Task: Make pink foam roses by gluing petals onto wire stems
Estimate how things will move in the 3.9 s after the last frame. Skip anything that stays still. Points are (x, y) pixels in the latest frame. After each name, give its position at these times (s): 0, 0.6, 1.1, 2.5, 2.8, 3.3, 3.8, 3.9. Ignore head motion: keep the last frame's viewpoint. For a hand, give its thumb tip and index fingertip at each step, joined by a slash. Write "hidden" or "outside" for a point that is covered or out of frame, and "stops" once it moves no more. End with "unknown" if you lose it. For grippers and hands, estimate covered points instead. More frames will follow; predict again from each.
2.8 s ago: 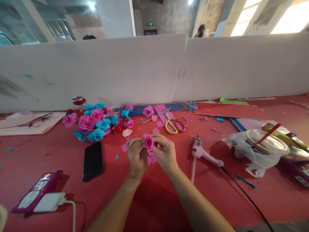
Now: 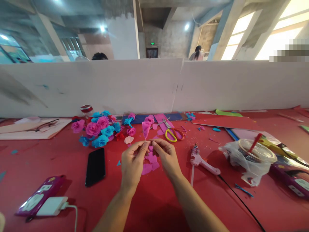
pink foam rose on wire stem: (146, 130) (140, 139) (141, 147) (147, 160) (140, 161) (157, 170) (155, 166) (156, 165)
left hand: (148, 143)/(149, 143) (155, 164)/(153, 157) (154, 168)/(152, 163) (153, 180)/(152, 177) (144, 181)/(143, 179) (159, 190)/(157, 187) (153, 183)/(152, 176) (150, 183)/(148, 174)
right hand: (153, 143)/(149, 143) (157, 179)/(155, 189) (154, 187)/(151, 195) (156, 207)/(154, 223) outside (178, 198)/(173, 195) (210, 170)/(207, 159) (210, 169)/(207, 158)

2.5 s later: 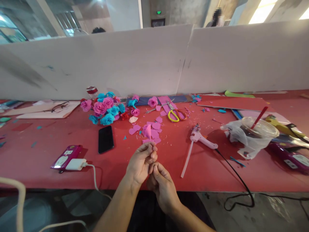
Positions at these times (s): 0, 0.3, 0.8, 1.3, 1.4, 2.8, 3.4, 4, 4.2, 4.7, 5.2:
pink foam rose on wire stem: (148, 131) (141, 131) (157, 139) (155, 137) (156, 135) (150, 128) (126, 124) (131, 118) (136, 120) (136, 118) (138, 114)
pink hot glue gun: (200, 138) (200, 138) (200, 138) (200, 138) (199, 137) (206, 133) (200, 135) (204, 137) stops
pink foam petal: (146, 141) (146, 141) (146, 141) (146, 141) (146, 141) (146, 141) (146, 141) (146, 140) (146, 137) (148, 125) (146, 127)
left hand: (153, 146)/(152, 145) (145, 146)/(144, 145) (157, 153)/(156, 152) (153, 149)/(152, 145) (150, 148)/(149, 142) (153, 136)/(151, 134) (128, 136)/(131, 132) (133, 126)/(133, 124) (137, 127)/(137, 126) (144, 129)/(143, 129) (146, 127)/(146, 124)
right hand: (154, 166)/(153, 177) (137, 209)/(141, 223) (173, 160)/(170, 158) (207, 143)/(206, 136) (207, 143)/(206, 135) (206, 139)/(208, 132) (196, 133)/(192, 127) (153, 138)/(150, 137) (155, 138)/(152, 139) (153, 127)/(154, 128) (150, 129)/(152, 131)

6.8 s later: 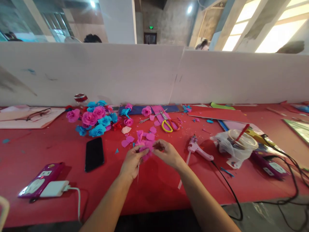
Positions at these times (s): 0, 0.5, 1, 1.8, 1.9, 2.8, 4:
pink foam rose on wire stem: (140, 137) (140, 146) stops
pink hot glue gun: (197, 148) (197, 148) (194, 145) (176, 163) (176, 163) (180, 154) (188, 145)
pink foam petal: (148, 146) (155, 159) (158, 162) (157, 162) (157, 161) (157, 161) (148, 163)
left hand: (152, 150)/(147, 149) (157, 155)/(152, 155) (159, 156)/(157, 159) (158, 159)/(158, 159) (157, 162)/(157, 160) (156, 163)/(157, 160) (149, 163)/(148, 159)
right hand: (153, 152)/(152, 150) (174, 155)/(171, 149) (197, 152)/(195, 146) (177, 169)/(173, 167) (177, 169)/(174, 168) (181, 159)/(178, 157) (151, 159)/(147, 160)

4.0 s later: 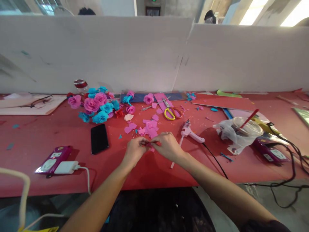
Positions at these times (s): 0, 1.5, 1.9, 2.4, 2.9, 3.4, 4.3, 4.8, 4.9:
pink foam rose on wire stem: (141, 131) (143, 111) (143, 110) (146, 111) (149, 111) (154, 113) (159, 115) (156, 103) (158, 103)
pink foam petal: (151, 147) (149, 112) (149, 112) (150, 112) (154, 111) (158, 113) hidden hidden hidden
left hand: (152, 147)/(150, 144) (148, 123)/(147, 124) (148, 122)/(148, 123) (148, 122)/(149, 123) (150, 124)/(150, 124) (152, 125)/(154, 126) (155, 127)/(157, 127) (155, 115)/(157, 115) (157, 116)/(159, 116)
right hand: (153, 144)/(150, 145) (150, 107)/(152, 113) (151, 106)/(152, 112) (154, 113)/(154, 111) (153, 117)/(156, 112) (155, 119)/(159, 112) (159, 122)/(160, 119) (158, 112)/(157, 110) (155, 113)/(155, 113)

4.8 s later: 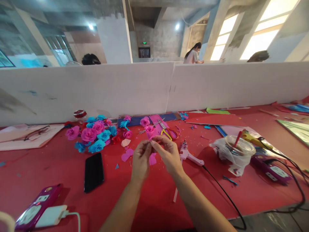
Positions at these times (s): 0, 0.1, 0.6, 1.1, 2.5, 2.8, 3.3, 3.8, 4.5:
pink foam rose on wire stem: (151, 132) (152, 132) (149, 132) (143, 137) (138, 141) (137, 141) (139, 156) (142, 155) (144, 136)
left hand: (151, 144)/(152, 143) (153, 145)/(154, 144) (148, 139)/(148, 139) (142, 143)/(141, 141) (138, 150)/(136, 146) (135, 150)/(132, 146) (136, 155)/(132, 154) (136, 159)/(134, 155) (144, 144)/(141, 144)
right hand: (153, 142)/(153, 139) (151, 142)/(151, 142) (148, 143)/(148, 144) (141, 147)/(142, 149) (138, 153)/(134, 157) (135, 154)/(132, 157) (147, 142)/(145, 150) (145, 150)/(144, 148) (145, 146)/(144, 146)

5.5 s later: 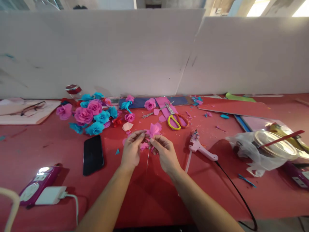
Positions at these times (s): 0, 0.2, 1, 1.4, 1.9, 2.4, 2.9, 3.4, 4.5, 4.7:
pink foam rose on wire stem: (154, 131) (152, 133) (155, 134) (154, 133) stops
pink hot glue gun: (199, 147) (199, 147) (199, 147) (196, 145) (209, 141) (183, 148) (179, 146) (178, 147) (188, 143) (197, 142)
left hand: (146, 135)/(145, 133) (147, 136)/(147, 139) (152, 143)/(155, 142) (154, 144)/(153, 144) (153, 143)/(153, 147) (154, 146)/(155, 149) (154, 145)/(156, 149) (154, 145)/(155, 148) (154, 144)/(154, 148) (153, 144)/(153, 147)
right hand: (151, 140)/(151, 142) (148, 142)/(148, 143) (152, 143)/(150, 146) (194, 154)/(191, 145) (207, 151)/(206, 144) (185, 155)/(183, 161) (180, 153)/(178, 160) (179, 153)/(177, 159) (188, 150)/(186, 157) (195, 148)/(196, 147)

